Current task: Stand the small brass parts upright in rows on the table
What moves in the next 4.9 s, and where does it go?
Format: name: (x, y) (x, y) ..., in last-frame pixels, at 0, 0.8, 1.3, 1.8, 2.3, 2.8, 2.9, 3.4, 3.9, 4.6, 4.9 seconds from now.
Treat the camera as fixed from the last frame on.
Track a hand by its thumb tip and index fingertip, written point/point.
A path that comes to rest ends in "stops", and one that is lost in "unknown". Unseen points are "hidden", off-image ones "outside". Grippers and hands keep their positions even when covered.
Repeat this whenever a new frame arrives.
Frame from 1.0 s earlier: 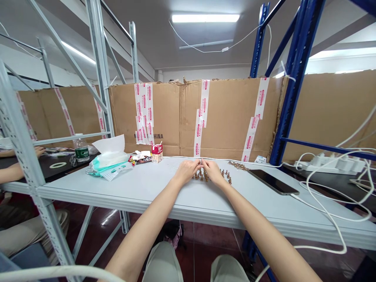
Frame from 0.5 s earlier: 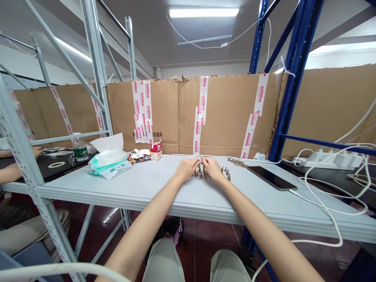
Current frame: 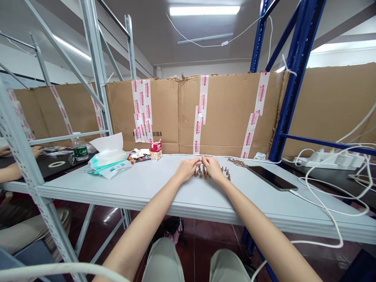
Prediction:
small brass part: (201, 157) (199, 159) (195, 158) (201, 161) (200, 163) (200, 163) (200, 163) (208, 174) stops
left hand: (200, 162)/(200, 165) (200, 159)/(196, 165) (193, 154)/(194, 160) (180, 158)/(180, 163) (169, 166)/(167, 170) (173, 168)/(171, 170) (173, 168)/(170, 170) (172, 164)/(170, 166) stops
right hand: (202, 156)/(203, 166) (200, 158)/(198, 164) (200, 160)/(197, 160) (200, 162)/(201, 162) (200, 163)/(201, 164) (200, 163)/(201, 164) (201, 162)/(202, 162) (208, 174)/(209, 174) (211, 177)/(210, 176) (209, 174)/(209, 173) (240, 163)/(237, 160)

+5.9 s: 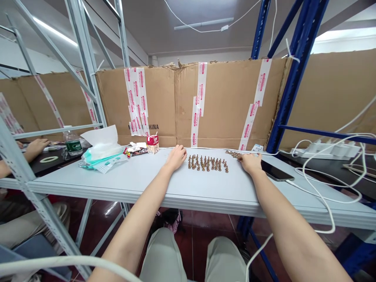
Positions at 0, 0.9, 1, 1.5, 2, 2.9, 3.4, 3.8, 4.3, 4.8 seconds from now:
small brass part: (239, 158) (207, 156) stops
left hand: (187, 153)/(186, 155) (208, 159)/(207, 155) (208, 159)/(207, 156) (204, 157)/(205, 155) (205, 156)/(203, 155) (207, 158)/(202, 157) stops
right hand: (240, 159)/(238, 161) (211, 158)/(207, 156) (211, 158)/(207, 155) (207, 155)/(207, 162) (208, 152)/(211, 160) stops

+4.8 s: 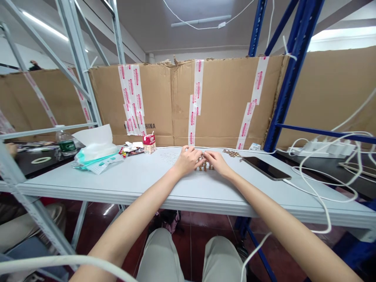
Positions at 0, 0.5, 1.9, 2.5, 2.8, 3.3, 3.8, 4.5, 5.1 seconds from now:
small brass part: (203, 154) (204, 152) (203, 153) (208, 147) (208, 152) (209, 152) (208, 155) (207, 165) (208, 167)
left hand: (204, 158)/(199, 156) (204, 158)/(199, 153) (202, 159)/(200, 157) (190, 152)/(191, 151) (185, 153)/(188, 151) (180, 161)/(182, 159) (176, 164)/(178, 162) (176, 163)/(177, 162) (176, 159)/(177, 158)
right hand: (204, 152)/(208, 160) (204, 153)/(207, 160) (202, 153)/(203, 159) (209, 151)/(206, 148) (210, 150)/(210, 149) (208, 153)/(210, 154) (207, 156)/(208, 155) (205, 164)/(207, 164) (206, 166)/(207, 166)

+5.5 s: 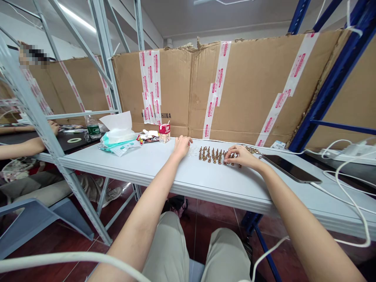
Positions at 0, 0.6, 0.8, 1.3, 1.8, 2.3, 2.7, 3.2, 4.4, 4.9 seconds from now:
small brass part: hidden (259, 157) (257, 157) (233, 145) (211, 141) (211, 142) (212, 143) stops
left hand: (187, 145)/(192, 144) (188, 146)/(194, 146) (189, 146)/(194, 146) (203, 145)/(207, 138) (208, 144)/(209, 143) (210, 145)/(207, 144) (211, 146)/(208, 146) (210, 147)/(206, 148) (212, 147)/(207, 147) (213, 149)/(209, 146)
right hand: (225, 161)/(226, 160) (265, 158)/(263, 157) (260, 158)/(255, 157) (233, 145)/(232, 142) (210, 143)/(210, 141) (212, 140)/(213, 150) (212, 142)/(211, 151) (211, 143)/(214, 152) stops

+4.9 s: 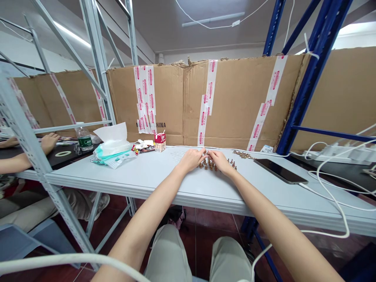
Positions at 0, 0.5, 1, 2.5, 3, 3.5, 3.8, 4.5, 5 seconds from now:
small brass part: (206, 152) (207, 153) (206, 151) (218, 155) (227, 167) (224, 168) (224, 169) (224, 169) hidden
small brass part: hidden hidden hidden hidden hidden hidden hidden (245, 159) (216, 154)
left hand: (208, 156)/(204, 154) (205, 154)/(203, 156) (203, 150)/(202, 152) (170, 149)/(171, 149) (174, 151)/(176, 150) (176, 151)/(178, 153) (177, 152)/(178, 153) (180, 153)/(181, 155) (209, 156)/(209, 148)
right hand: (208, 150)/(212, 159) (209, 150)/(210, 158) (206, 152)/(206, 154) (219, 154)/(220, 155) (227, 165)/(227, 166) (225, 165)/(224, 166) (250, 156)/(246, 152) (246, 162)/(245, 163) (220, 154)/(219, 151)

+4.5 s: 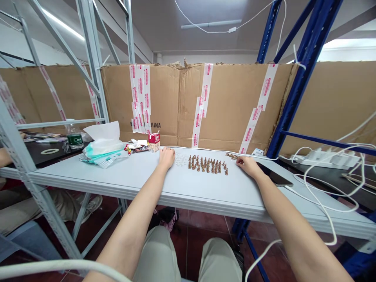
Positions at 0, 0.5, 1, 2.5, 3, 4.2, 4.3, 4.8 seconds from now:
small brass part: (237, 161) (209, 155) (203, 153) (206, 153) stops
left hand: (174, 154)/(175, 156) (202, 157)/(202, 150) (200, 157)/(201, 155) (205, 157)/(202, 157) stops
right hand: (238, 164)/(237, 165) (212, 156)/(212, 153) (204, 156)/(204, 153) (208, 154)/(208, 162) stops

